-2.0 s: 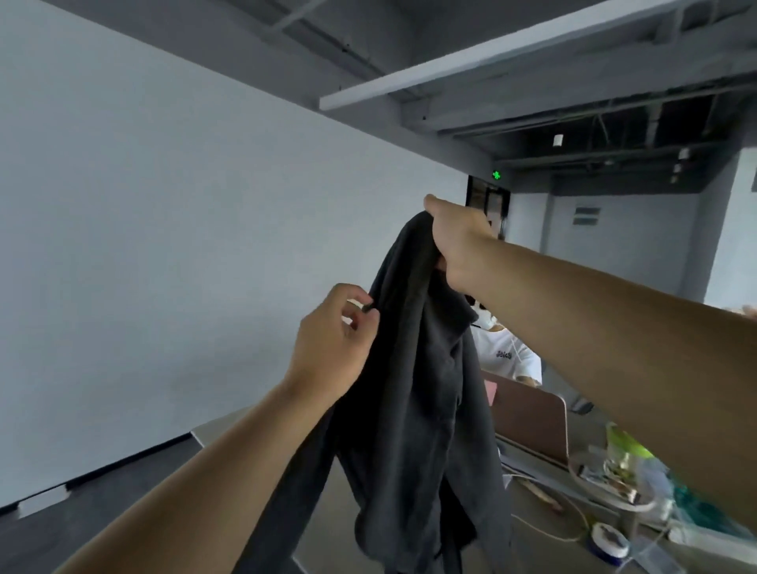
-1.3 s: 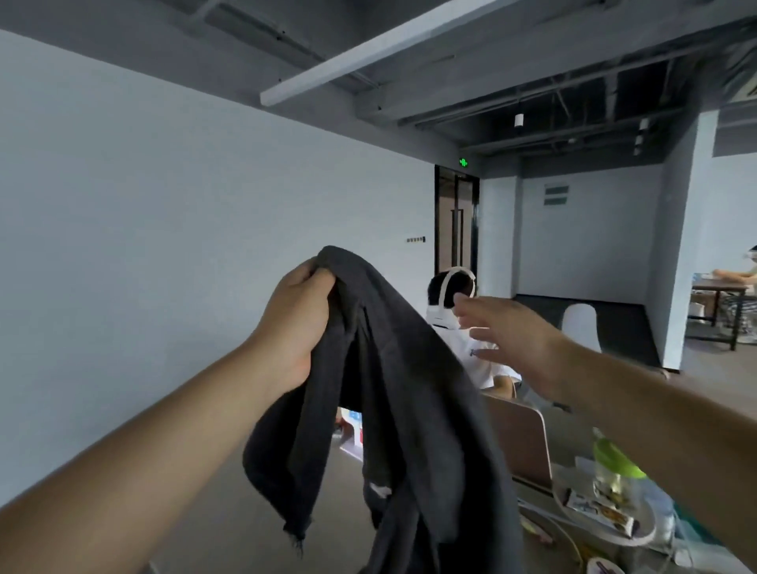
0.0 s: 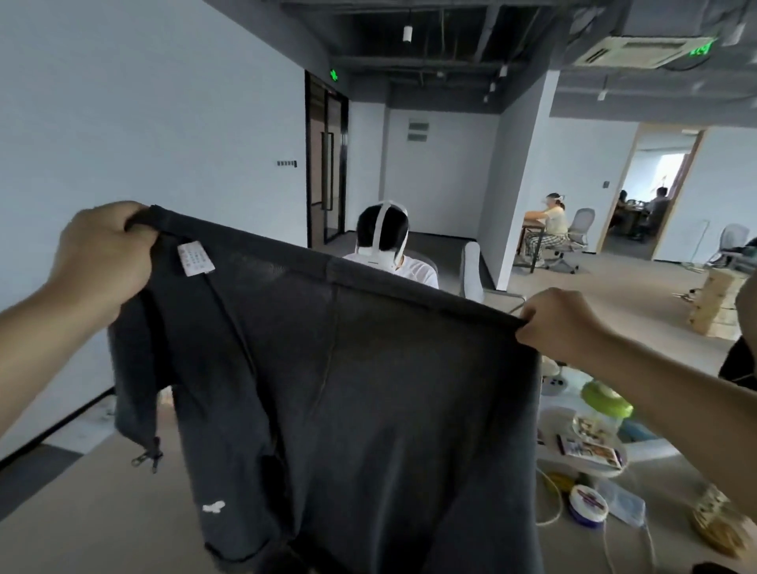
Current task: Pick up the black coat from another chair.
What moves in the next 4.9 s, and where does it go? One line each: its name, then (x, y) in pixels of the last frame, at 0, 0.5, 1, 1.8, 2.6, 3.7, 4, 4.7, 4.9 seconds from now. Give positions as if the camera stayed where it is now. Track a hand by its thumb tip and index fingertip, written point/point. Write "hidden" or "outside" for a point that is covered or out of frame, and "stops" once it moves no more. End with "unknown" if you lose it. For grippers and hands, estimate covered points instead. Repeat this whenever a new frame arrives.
black zip-up coat: (343, 402) (382, 376) (462, 395) (573, 366) (426, 400) (521, 380) (536, 403) (495, 385) (458, 404)
right hand: (530, 329)/(525, 335) (582, 241)/(581, 250) (387, 522)/(359, 502) (677, 49)/(635, 77) (460, 441)/(431, 385) (647, 194)/(631, 218) (713, 222)/(663, 227) (735, 255)/(716, 253) (689, 275)/(743, 294)

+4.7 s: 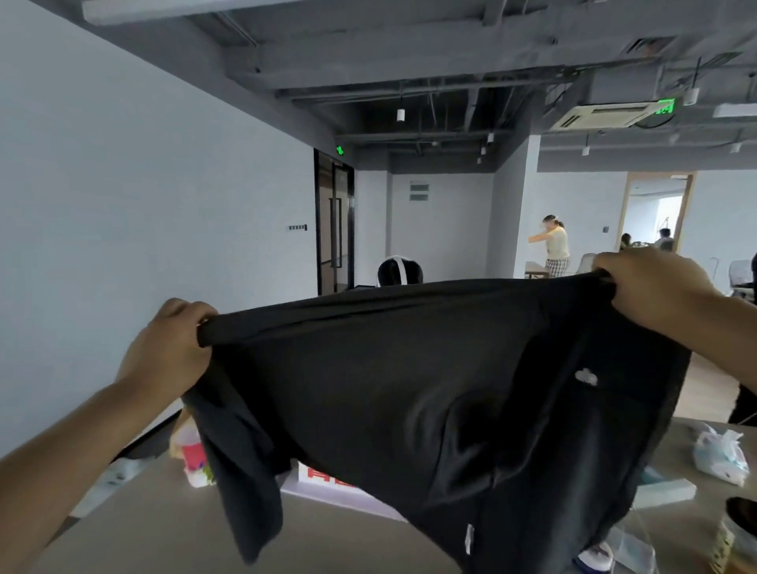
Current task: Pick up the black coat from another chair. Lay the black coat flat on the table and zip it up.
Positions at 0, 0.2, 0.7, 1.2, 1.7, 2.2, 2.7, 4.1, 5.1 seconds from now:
black zip-up coat: (438, 402) (411, 420) (406, 552) outside outside outside outside (404, 538) outside
left hand: (202, 338)/(221, 322) (190, 343)/(189, 346) (311, 385)/(313, 390) outside outside outside outside (432, 470)/(433, 496) (360, 493)/(380, 490)
right hand: (621, 288)/(606, 288) (599, 307)/(641, 320) (456, 349)/(454, 356) outside outside outside outside (445, 467)/(439, 433) (417, 451)/(398, 478)

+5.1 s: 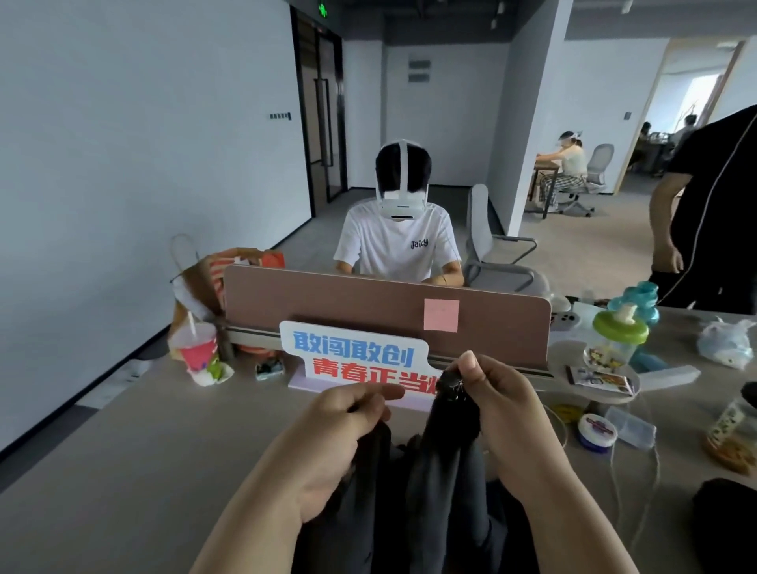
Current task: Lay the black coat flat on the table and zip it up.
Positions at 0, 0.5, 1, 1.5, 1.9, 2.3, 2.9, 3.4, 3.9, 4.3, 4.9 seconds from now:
black zip-up coat: (414, 497) (453, 474) (467, 477) (430, 479) (432, 482) (435, 475) (428, 484) (440, 487) (446, 497) (447, 500) (448, 505)
left hand: (383, 399)/(409, 396) (415, 379)/(427, 358) (447, 386)/(470, 377) (432, 380)/(448, 363) (438, 385)/(448, 375) (440, 373)/(454, 371) (432, 381)/(453, 368) (442, 386)/(461, 374) (457, 399)/(439, 383) (446, 398)/(411, 391) (448, 405)/(408, 395)
right hand: (457, 351)/(432, 383) (483, 397)/(470, 368) (495, 368)/(482, 387) (459, 374)/(454, 376) (451, 381)/(438, 384) (441, 378)/(430, 379) (432, 400)/(430, 371) (477, 372)/(464, 369) (475, 378)/(462, 377) (471, 382)/(463, 378) (464, 383)/(454, 383)

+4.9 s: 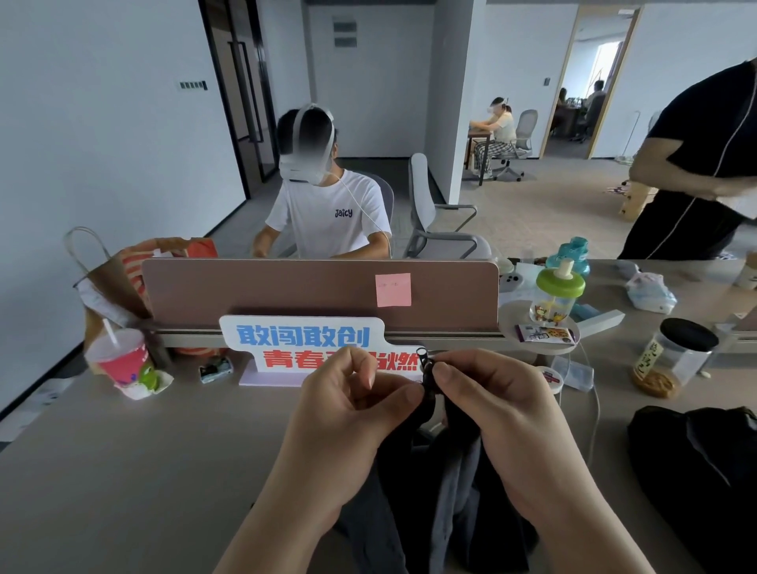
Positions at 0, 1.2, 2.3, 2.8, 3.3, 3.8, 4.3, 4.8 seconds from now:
black zip-up coat: (423, 503) (421, 523) (412, 495) (414, 485) (406, 476) (407, 490) (401, 490) (419, 488)
left hand: (412, 390)/(367, 388) (409, 406)/(352, 406) (395, 372)/(378, 384) (400, 370)/(363, 383) (388, 366)/(352, 385) (405, 374)/(410, 373) (382, 360)/(398, 380) (412, 386)/(416, 343)
right hand: (427, 365)/(417, 366) (430, 396)/(418, 403) (428, 356)/(411, 369) (426, 366)/(408, 367) (407, 379)/(397, 388) (407, 390)/(409, 388) (432, 376)/(421, 378) (448, 375)/(441, 380)

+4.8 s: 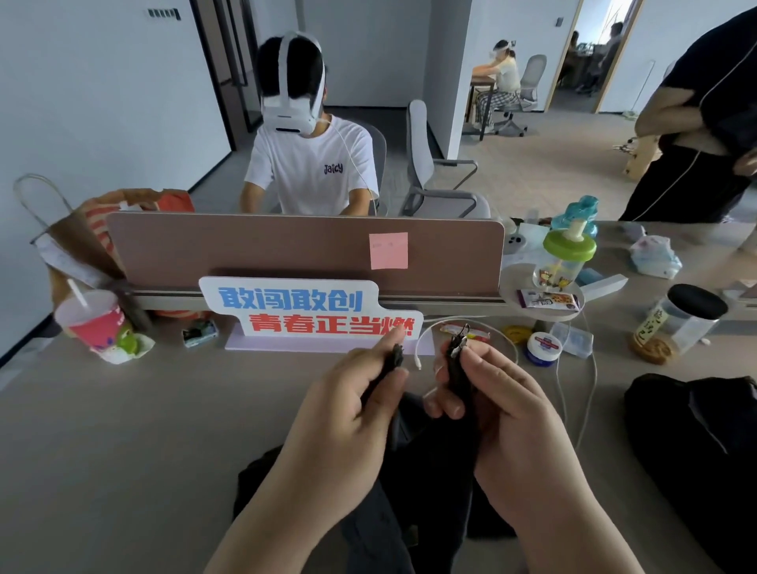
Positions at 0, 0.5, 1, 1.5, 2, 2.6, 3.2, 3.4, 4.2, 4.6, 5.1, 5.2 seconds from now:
black zip-up coat: (420, 491) (430, 468) (442, 468) (431, 478) (436, 494) (436, 485) (434, 485) (444, 488) (401, 474) (429, 482) (440, 472) (440, 468)
left hand: (413, 369)/(418, 318) (414, 344)/(447, 332) (427, 349)/(456, 314) (437, 369)/(453, 345) (442, 378)/(463, 355) (441, 374)/(466, 353) (427, 365)/(447, 362) (439, 373)/(460, 374) (430, 312)/(428, 329) (412, 325)/(430, 319) (433, 332)/(456, 325) (433, 331)/(456, 322)
right hand: (456, 357)/(448, 363) (458, 349)/(437, 347) (476, 343)/(454, 342) (435, 352)/(431, 352) (461, 361)/(443, 366) (452, 356)/(443, 372) (441, 365)/(443, 392) (450, 369)/(442, 379) (436, 454)/(423, 454) (446, 339)/(432, 348) (455, 317)/(436, 330) (454, 317)/(439, 330)

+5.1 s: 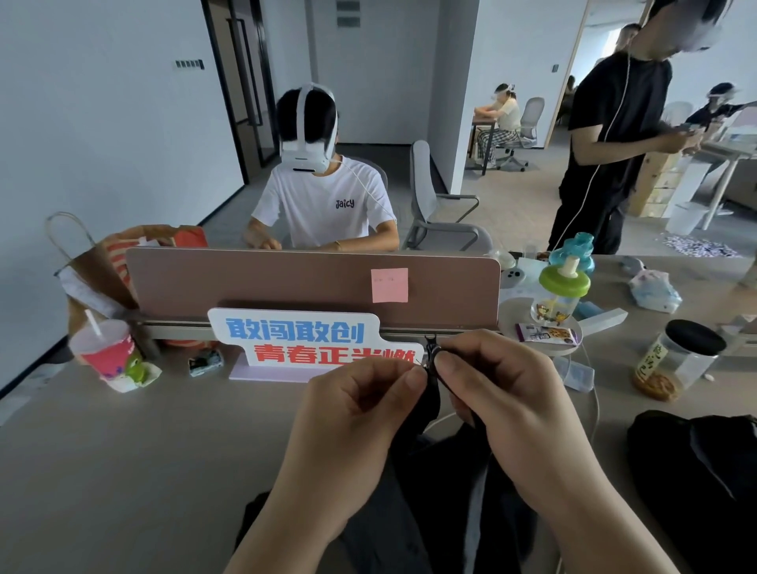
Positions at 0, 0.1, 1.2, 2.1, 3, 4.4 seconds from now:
black zip-up coat: (423, 503) (423, 500) (401, 539) (386, 560) outside (394, 564)
left hand: (420, 370)/(440, 364) (420, 369)/(440, 361) (421, 454)/(432, 454) (391, 493)/(397, 479) (460, 491)/(478, 520) (418, 483)/(415, 470)
right hand: (438, 357)/(422, 368) (438, 357)/(424, 368) (428, 467)/(424, 451) (431, 504)/(408, 488) (459, 505)/(457, 483) (427, 493)/(439, 522)

